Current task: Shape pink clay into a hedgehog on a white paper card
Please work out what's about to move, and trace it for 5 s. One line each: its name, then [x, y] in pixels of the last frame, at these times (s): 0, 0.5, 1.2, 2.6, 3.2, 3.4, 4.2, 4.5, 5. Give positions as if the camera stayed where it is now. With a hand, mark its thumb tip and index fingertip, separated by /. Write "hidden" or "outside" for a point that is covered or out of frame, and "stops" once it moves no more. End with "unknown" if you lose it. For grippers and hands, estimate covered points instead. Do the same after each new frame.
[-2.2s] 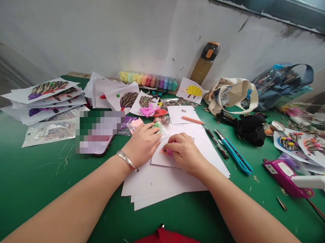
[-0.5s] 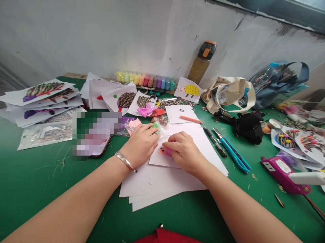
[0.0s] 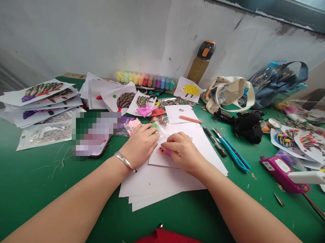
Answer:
right hand: [169, 147]/[160, 152] [166, 148]/[159, 152] [167, 148]/[160, 153] [167, 149]/[158, 151] [167, 151]/[157, 155] [168, 150]/[158, 153] [170, 152]/[161, 156] [169, 153]/[163, 159] [169, 154]/[163, 160]

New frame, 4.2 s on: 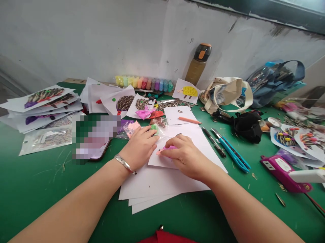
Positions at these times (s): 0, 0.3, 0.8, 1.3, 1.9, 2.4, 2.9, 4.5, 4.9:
left hand: [155, 144]/[159, 143] [155, 144]/[159, 143] [155, 144]/[159, 143] [155, 144]/[159, 143] [155, 144]/[159, 143] [155, 144]/[158, 142] [155, 144]/[159, 142] [155, 138]/[163, 136] [155, 138]/[163, 137]
right hand: [170, 154]/[160, 158] [168, 155]/[162, 160] [169, 156]/[163, 162] [169, 157]/[164, 163] [172, 155]/[164, 161] [172, 153]/[163, 157] [178, 149]/[167, 153] [196, 134]/[187, 136] [195, 135]/[186, 138]

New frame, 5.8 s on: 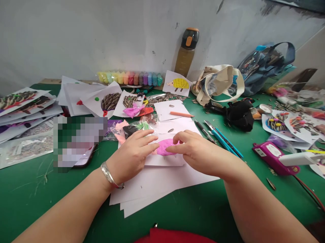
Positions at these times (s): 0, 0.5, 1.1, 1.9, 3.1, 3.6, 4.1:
small clear bag of brown clay: [149, 119] [149, 119] [149, 119] [148, 121] [143, 132] [138, 135] [136, 136]
left hand: [147, 146]/[161, 147] [142, 143]/[155, 142] [140, 136]/[142, 130] [136, 132]/[141, 128] [151, 138]/[148, 120] [151, 138]/[148, 125] [148, 136]/[145, 126]
right hand: [186, 150]/[165, 156] [177, 155]/[162, 160] [174, 143]/[165, 147] [155, 119]/[156, 121] [155, 134]/[150, 130] [153, 136]/[148, 136] [152, 144]/[141, 134]

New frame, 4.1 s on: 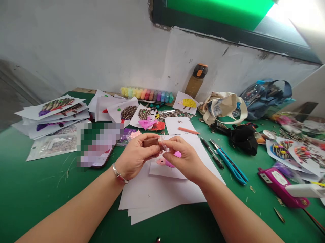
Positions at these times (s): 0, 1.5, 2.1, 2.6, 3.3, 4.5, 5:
small clear bag of brown clay: [156, 145] [157, 144] [153, 141] [154, 141] [155, 142] [151, 136] [154, 138]
small piece of brown clay: hidden hidden [165, 146] [165, 145] [165, 149] [173, 148] [169, 150]
left hand: [165, 146]/[160, 138] [166, 145]/[160, 141] [160, 140]/[152, 137] [160, 138]/[153, 137] [163, 141]/[157, 139] [157, 140]/[154, 129] [172, 155]/[172, 151]
right hand: [165, 154]/[157, 144] [165, 153]/[170, 157] [172, 143]/[178, 147] [174, 142]/[177, 141] [171, 147]/[168, 142] [178, 143]/[176, 138] [172, 148]/[170, 143]

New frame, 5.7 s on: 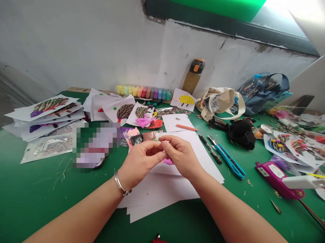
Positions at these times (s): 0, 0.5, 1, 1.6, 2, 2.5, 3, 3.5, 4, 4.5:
small piece of brown clay: [164, 148] [160, 141] [161, 142] [160, 143] [158, 142] [159, 141] stops
left hand: [172, 153]/[173, 150] [160, 142]/[157, 142] [163, 143]/[163, 146] [163, 142]/[160, 146] [162, 140]/[160, 145] [162, 140]/[159, 144] [166, 146]/[164, 152] [166, 145]/[164, 152] [167, 145]/[164, 155] [165, 143]/[164, 154]
right hand: [160, 143]/[158, 142] [164, 142]/[161, 140] [165, 145]/[163, 137] [168, 140]/[164, 137] [167, 148]/[155, 144] [166, 145]/[157, 143] [164, 145]/[160, 150] [165, 146]/[159, 148] [164, 146]/[160, 149] [163, 148]/[159, 146]

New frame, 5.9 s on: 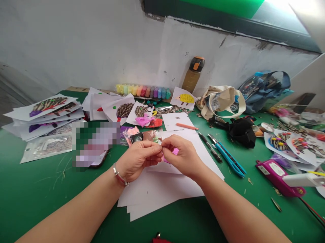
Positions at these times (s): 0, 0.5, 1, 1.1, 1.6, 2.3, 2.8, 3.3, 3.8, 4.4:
left hand: [168, 146]/[161, 155] [165, 143]/[159, 150] [165, 145]/[159, 150] [165, 145]/[160, 150] [163, 141]/[159, 149] [161, 144]/[160, 143] [164, 144]/[159, 150] [162, 140]/[158, 147] [166, 143]/[162, 148] [167, 145]/[162, 149]
right hand: [166, 150]/[162, 152] [164, 145]/[162, 147] [162, 147]/[161, 145] [162, 147]/[160, 146] [167, 138]/[166, 142] [170, 142]/[169, 139] [169, 140]/[172, 141] [172, 134]/[172, 140] [181, 150]/[182, 155] [183, 154]/[186, 161]

